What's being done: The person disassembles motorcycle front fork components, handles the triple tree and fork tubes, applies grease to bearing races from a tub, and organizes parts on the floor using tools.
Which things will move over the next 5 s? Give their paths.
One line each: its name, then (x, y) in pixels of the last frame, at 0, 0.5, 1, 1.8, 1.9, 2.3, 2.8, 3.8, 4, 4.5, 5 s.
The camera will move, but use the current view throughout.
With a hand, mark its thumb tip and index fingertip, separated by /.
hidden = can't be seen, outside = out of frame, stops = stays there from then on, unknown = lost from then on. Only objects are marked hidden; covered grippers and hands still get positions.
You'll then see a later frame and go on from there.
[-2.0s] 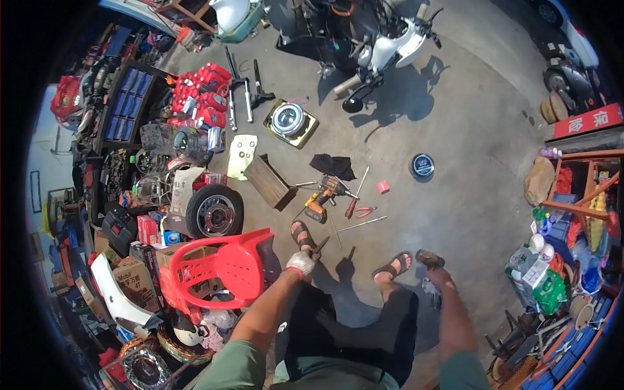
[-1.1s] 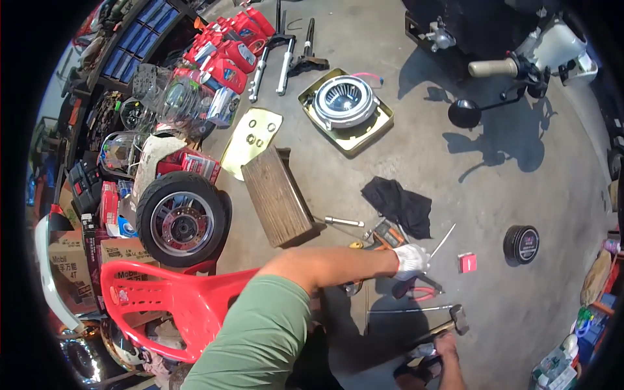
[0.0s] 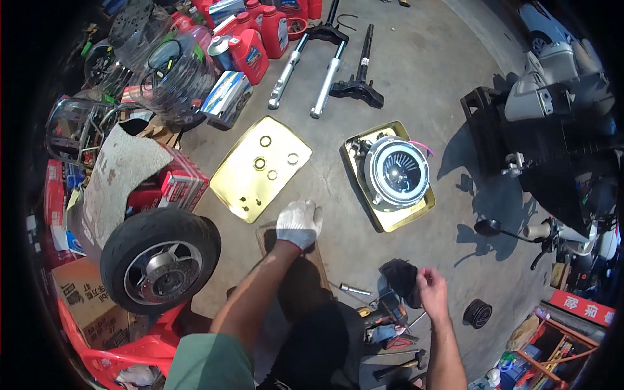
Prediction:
black steering stem with triple tree: (361, 80) (361, 80) (361, 75) (405, 72) (437, 79) (517, 237) (446, 311) (484, 325) (483, 325) (484, 321) (469, 326)
small wooden stool: (293, 255) hidden hidden hidden hidden (275, 241) (297, 269) (256, 303) (242, 354) (273, 383) hidden
left hand: (319, 211)/(311, 212) (321, 213)/(314, 217) (324, 216)/(316, 221) (321, 216)/(314, 218) (321, 214)/(314, 217) (315, 206)/(308, 211) (305, 202)/(299, 198) (247, 341)/(232, 329) outside/(238, 389) outside outside
right hand: (421, 275)/(422, 273) (397, 135)/(398, 131) (376, 105)/(382, 95) (440, 77)/(443, 70) (471, 88)/(474, 84) (541, 255)/(544, 244) (446, 340)/(456, 329) (484, 323)/(486, 320) (482, 323)/(485, 319) (478, 320)/(479, 317) (466, 327)/(471, 323)

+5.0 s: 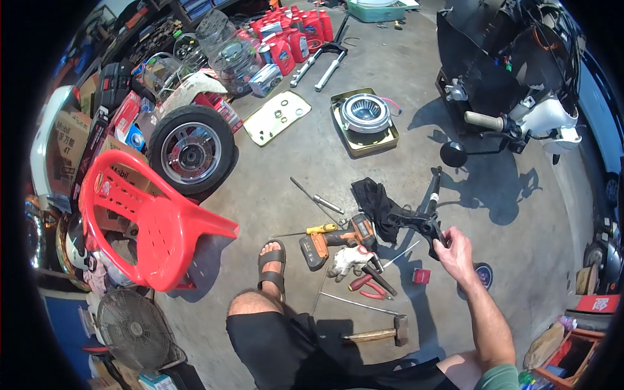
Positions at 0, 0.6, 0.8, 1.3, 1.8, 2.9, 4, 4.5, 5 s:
black steering stem with triple tree: (427, 214) (399, 244) (394, 251) (384, 256) (390, 250) (434, 291) (468, 367) (464, 376) (470, 372)
left hand: (254, 365)/(255, 367) (219, 305)/(221, 305) (213, 287)/(215, 287) (237, 176)/(239, 164) (390, 250)/(385, 240) (432, 293)/(424, 300) (442, 370)/(444, 360) (448, 378)/(459, 370) (451, 370)/(450, 364)
right hand: (437, 243)/(446, 242) (392, 278)/(401, 269) (379, 285)/(390, 277) (382, 290)/(386, 285) (460, 368)/(469, 358) (473, 380)/(478, 370) (509, 366)/(492, 364) (518, 371)/(499, 370) (513, 372)/(495, 368)

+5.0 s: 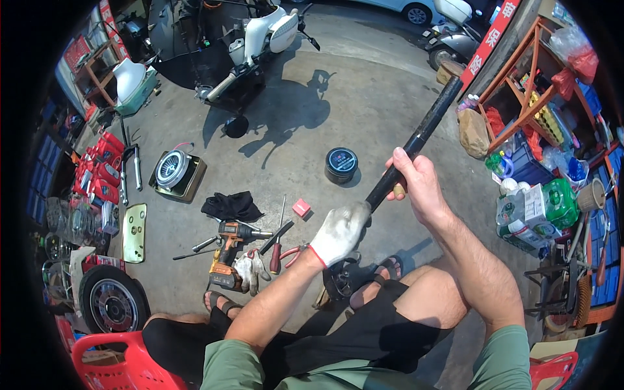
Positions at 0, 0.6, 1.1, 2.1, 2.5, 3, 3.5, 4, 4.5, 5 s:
black steering stem with triple tree: (377, 197) (381, 199) (387, 197) (386, 210) (388, 204) (389, 195) (381, 200) stops
left hand: (366, 216)/(364, 217) (374, 216)/(375, 205) (377, 210)/(381, 214) (373, 211)/(384, 224) (375, 213)/(379, 216) (378, 216)/(377, 219) (383, 222)/(370, 215) (381, 218)/(370, 214) (375, 214)/(364, 207) (365, 198)/(373, 218)
right hand: (398, 149)/(389, 169) (414, 142)/(400, 158) (421, 136)/(404, 153) (424, 137)/(404, 157) (416, 139)/(405, 161) (407, 142)/(399, 168) (400, 143)/(392, 173) (398, 144)/(389, 172) (398, 144)/(389, 168) (398, 144)/(392, 168)

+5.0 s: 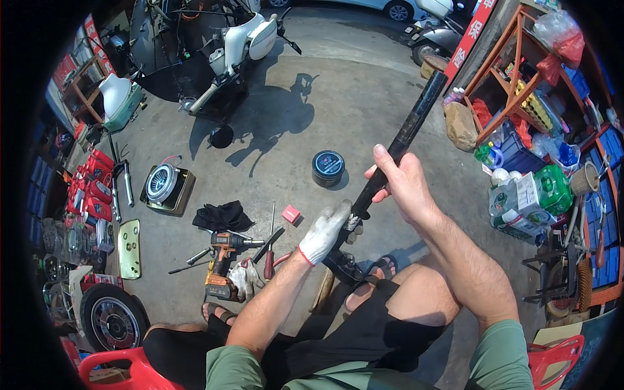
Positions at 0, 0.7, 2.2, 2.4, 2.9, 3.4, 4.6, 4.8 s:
black steering stem with triple tree: (364, 202) (366, 202) (367, 204) (373, 203) (377, 205) (384, 201) (372, 203) (369, 205)
left hand: (348, 202)/(358, 221) (365, 225)/(359, 210) (365, 229)/(361, 212) (368, 220)/(368, 215) (357, 215)/(367, 208) (363, 230)/(362, 209) (364, 227)/(361, 226) (361, 213)/(362, 234)
right hand: (376, 145)/(373, 170) (377, 146)/(373, 172) (379, 147)/(380, 168) (393, 149)/(387, 166) (405, 147)/(398, 161) (409, 142)/(404, 158) (390, 133)/(389, 155) (381, 138)/(385, 160)

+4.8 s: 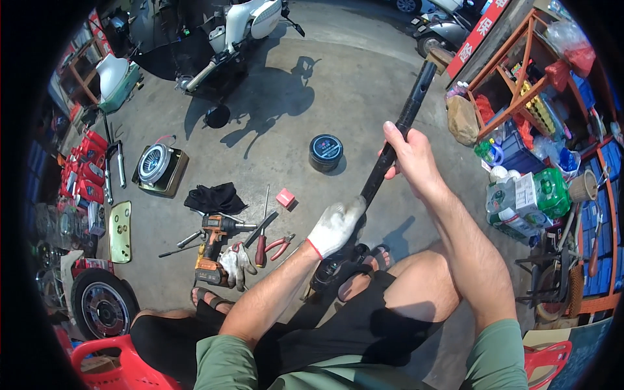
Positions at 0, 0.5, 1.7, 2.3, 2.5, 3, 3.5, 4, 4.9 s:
left hand: (360, 199)/(361, 222) (346, 195)/(368, 204) (354, 200)/(360, 223) (362, 199)/(372, 213) (363, 204)/(373, 207) (372, 211)/(373, 214) (364, 200)/(370, 215) (364, 204)/(368, 215) (360, 218)/(369, 202)
right hand: (388, 122)/(389, 146) (396, 118)/(397, 145) (383, 125)/(382, 148) (396, 126)/(391, 148) (402, 121)/(396, 142) (411, 125)/(402, 144) (408, 125)/(397, 144) (402, 132)/(391, 149) (394, 131)/(386, 146)

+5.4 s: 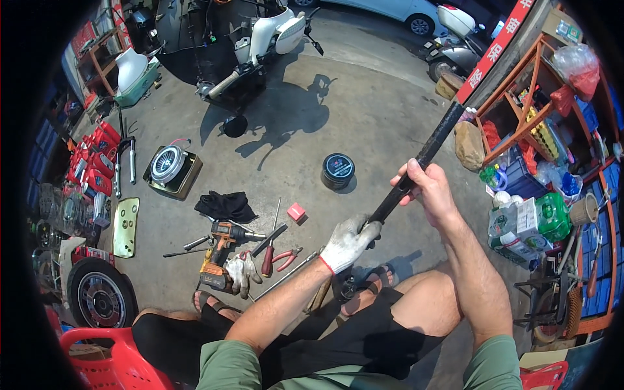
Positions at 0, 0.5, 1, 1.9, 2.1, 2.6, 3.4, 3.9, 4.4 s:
black steering stem with triple tree: (383, 212) (376, 219) (375, 223) (377, 235) (374, 233) (386, 213) (380, 205) (364, 208) (363, 206)
left hand: (378, 225)/(377, 225) (364, 212)/(372, 218) (369, 220)/(380, 223) (378, 219)/(390, 236) (378, 212)/(387, 238) (365, 231)/(375, 215) (334, 188)/(336, 176) (312, 202)/(316, 198) (309, 212)/(313, 210)
right hand: (411, 158)/(400, 173) (411, 161)/(398, 175) (414, 162)/(399, 175) (419, 171)/(408, 178) (411, 175)/(401, 182) (421, 163)/(412, 171) (405, 168)/(401, 181) (377, 184)/(380, 192) (373, 202)/(381, 196)

